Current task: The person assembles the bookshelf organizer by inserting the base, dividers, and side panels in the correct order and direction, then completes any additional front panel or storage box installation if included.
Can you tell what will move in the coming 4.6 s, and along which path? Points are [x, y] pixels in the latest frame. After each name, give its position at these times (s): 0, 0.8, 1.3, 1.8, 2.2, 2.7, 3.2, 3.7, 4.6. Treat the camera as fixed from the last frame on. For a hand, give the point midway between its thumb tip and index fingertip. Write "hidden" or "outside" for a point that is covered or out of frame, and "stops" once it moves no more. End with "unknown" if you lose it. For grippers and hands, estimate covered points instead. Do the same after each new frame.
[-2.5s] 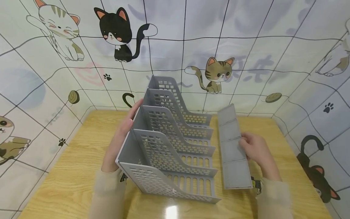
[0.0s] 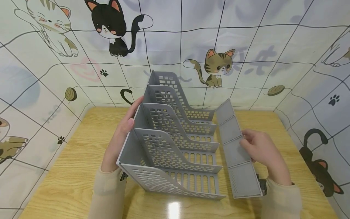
long gray plastic front panel: [235, 150] [235, 150] [233, 148] [233, 147] [230, 145] [228, 146] [226, 146] stops
right hand: [244, 136] [244, 136] [241, 135] [238, 134] [233, 135] [232, 136] [229, 137] [227, 139] [225, 141]

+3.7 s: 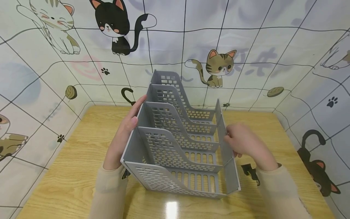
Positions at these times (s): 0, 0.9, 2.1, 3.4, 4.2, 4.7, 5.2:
long gray plastic front panel: [226, 147] [225, 147] [224, 148] [222, 150] [221, 152] stops
right hand: [228, 138] [226, 140] [224, 122] [223, 126] [222, 129] stops

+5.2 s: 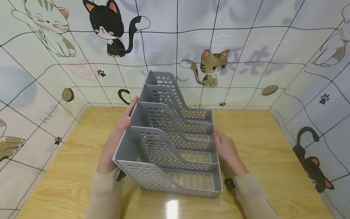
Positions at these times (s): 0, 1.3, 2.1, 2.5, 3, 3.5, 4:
gray plastic file organizer with dividers: [165, 141] [182, 132] [184, 127] [187, 124] [188, 123] [186, 116] [187, 111]
long gray plastic front panel: [217, 151] [225, 157] [214, 165] [202, 168] [200, 167] [189, 159] [186, 151]
right hand: [217, 129] [233, 134] [236, 139] [242, 146] [240, 140] [232, 145] [229, 141]

